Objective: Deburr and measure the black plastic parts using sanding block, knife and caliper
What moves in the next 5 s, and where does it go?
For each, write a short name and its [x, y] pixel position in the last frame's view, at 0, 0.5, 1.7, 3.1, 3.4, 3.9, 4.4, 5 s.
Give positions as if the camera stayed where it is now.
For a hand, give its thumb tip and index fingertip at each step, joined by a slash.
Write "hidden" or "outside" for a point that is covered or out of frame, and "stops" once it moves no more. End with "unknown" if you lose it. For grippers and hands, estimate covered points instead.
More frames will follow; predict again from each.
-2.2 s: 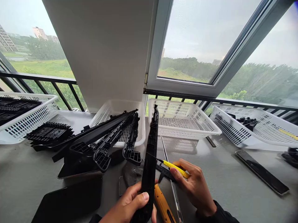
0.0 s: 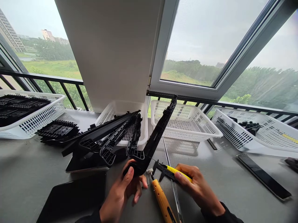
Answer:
long black plastic part: [155, 139] [153, 139] [149, 140] [137, 133] [140, 139] [147, 144] [150, 148] [152, 152]
yellow-handled deburring knife: [172, 170] [171, 171] [169, 173] [160, 174] [163, 169] [161, 174] [175, 160] [172, 168]
left hand: [132, 164]/[138, 162] [133, 164]/[137, 161] [143, 173]/[141, 166] [144, 174]/[136, 159] [147, 177]/[141, 162] [143, 176]/[143, 162] [145, 179]/[146, 163] [144, 181]/[148, 166]
right hand: [173, 171]/[183, 185] [171, 172]/[181, 186] [169, 174]/[179, 187] [159, 176]/[167, 190] [163, 172]/[168, 187] [162, 175]/[170, 189] [176, 163]/[177, 172] [172, 170]/[174, 175]

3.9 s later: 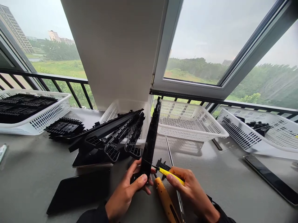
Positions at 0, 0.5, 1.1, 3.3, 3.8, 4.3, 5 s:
long black plastic part: [150, 142] [153, 146] [155, 150] [171, 151] [165, 146] [161, 147] [156, 149]
yellow-handled deburring knife: [164, 172] [178, 159] [175, 167] [182, 154] [177, 149] [183, 152] [179, 158]
left hand: [146, 174]/[146, 159] [148, 177]/[149, 161] [147, 178]/[151, 164] [28, 218]/[50, 198] [161, 174]/[158, 161] unknown
right hand: [165, 172]/[173, 187] [179, 161]/[180, 171] [175, 168]/[177, 173] [168, 159]/[169, 164] [170, 155]/[171, 161] [183, 153]/[180, 164] [180, 157]/[181, 171]

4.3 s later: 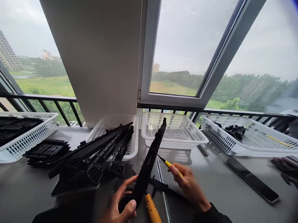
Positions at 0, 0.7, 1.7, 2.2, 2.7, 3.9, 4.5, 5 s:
long black plastic part: [149, 162] [145, 165] [142, 162] [141, 160] hidden [136, 153] stops
yellow-handled deburring knife: [170, 165] [166, 172] [166, 170] [158, 186] [159, 181] [152, 183] [159, 186] [159, 194]
right hand: [169, 166]/[169, 179] [166, 172]/[170, 186] [166, 171]/[169, 185] [157, 184]/[168, 197] [158, 178]/[166, 193] [154, 186]/[161, 202] [159, 185]/[172, 198] [158, 193]/[171, 203]

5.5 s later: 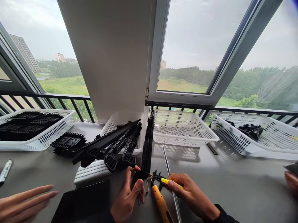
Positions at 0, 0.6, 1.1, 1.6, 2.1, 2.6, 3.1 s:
long black plastic part: [148, 147] [149, 148] [146, 146] [146, 148] [148, 150] [148, 152] [149, 155]
yellow-handled deburring knife: [165, 181] [166, 184] [166, 184] [166, 187] [165, 187] [166, 192] [164, 196]
left hand: [141, 176]/[140, 172] [141, 178]/[141, 172] [140, 175]/[141, 169] [123, 175]/[131, 171] [145, 183]/[143, 175] [148, 188]/[145, 177] [154, 204]/[147, 186]
right hand: [166, 179]/[176, 193] [166, 183]/[176, 196] [166, 183]/[174, 197] [166, 185]/[177, 198] [164, 186]/[174, 200] [166, 192]/[174, 203] [167, 195]/[173, 205]

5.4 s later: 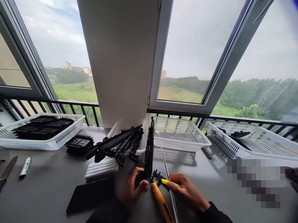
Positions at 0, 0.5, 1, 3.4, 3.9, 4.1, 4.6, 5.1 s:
long black plastic part: [149, 154] [148, 155] hidden [150, 151] [152, 152] [151, 151] [152, 149] [147, 146]
right hand: [165, 181]/[175, 190] [166, 185]/[176, 194] [170, 184]/[177, 196] [166, 182]/[170, 195] [166, 183]/[172, 197] unknown

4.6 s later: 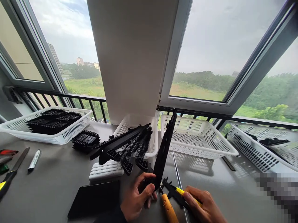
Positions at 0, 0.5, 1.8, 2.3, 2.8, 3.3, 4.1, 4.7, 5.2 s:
long black plastic part: [163, 153] [158, 148] [166, 156] [163, 155] [163, 161] [159, 169] [158, 175] [156, 180] [157, 176]
yellow-handled deburring knife: [182, 192] [179, 192] [178, 194] [179, 192] [179, 190] [179, 193] [177, 198] [174, 205] [174, 201]
left hand: [154, 182]/[155, 178] [155, 184]/[154, 176] [163, 203]/[159, 177] [163, 212]/[161, 181] [159, 194]/[161, 184] [159, 197]/[162, 178] [154, 188]/[158, 178] [148, 179]/[161, 183] [149, 178]/[160, 188]
right hand: [181, 192]/[189, 210] [179, 194]/[186, 210] [179, 195]/[183, 212] unknown

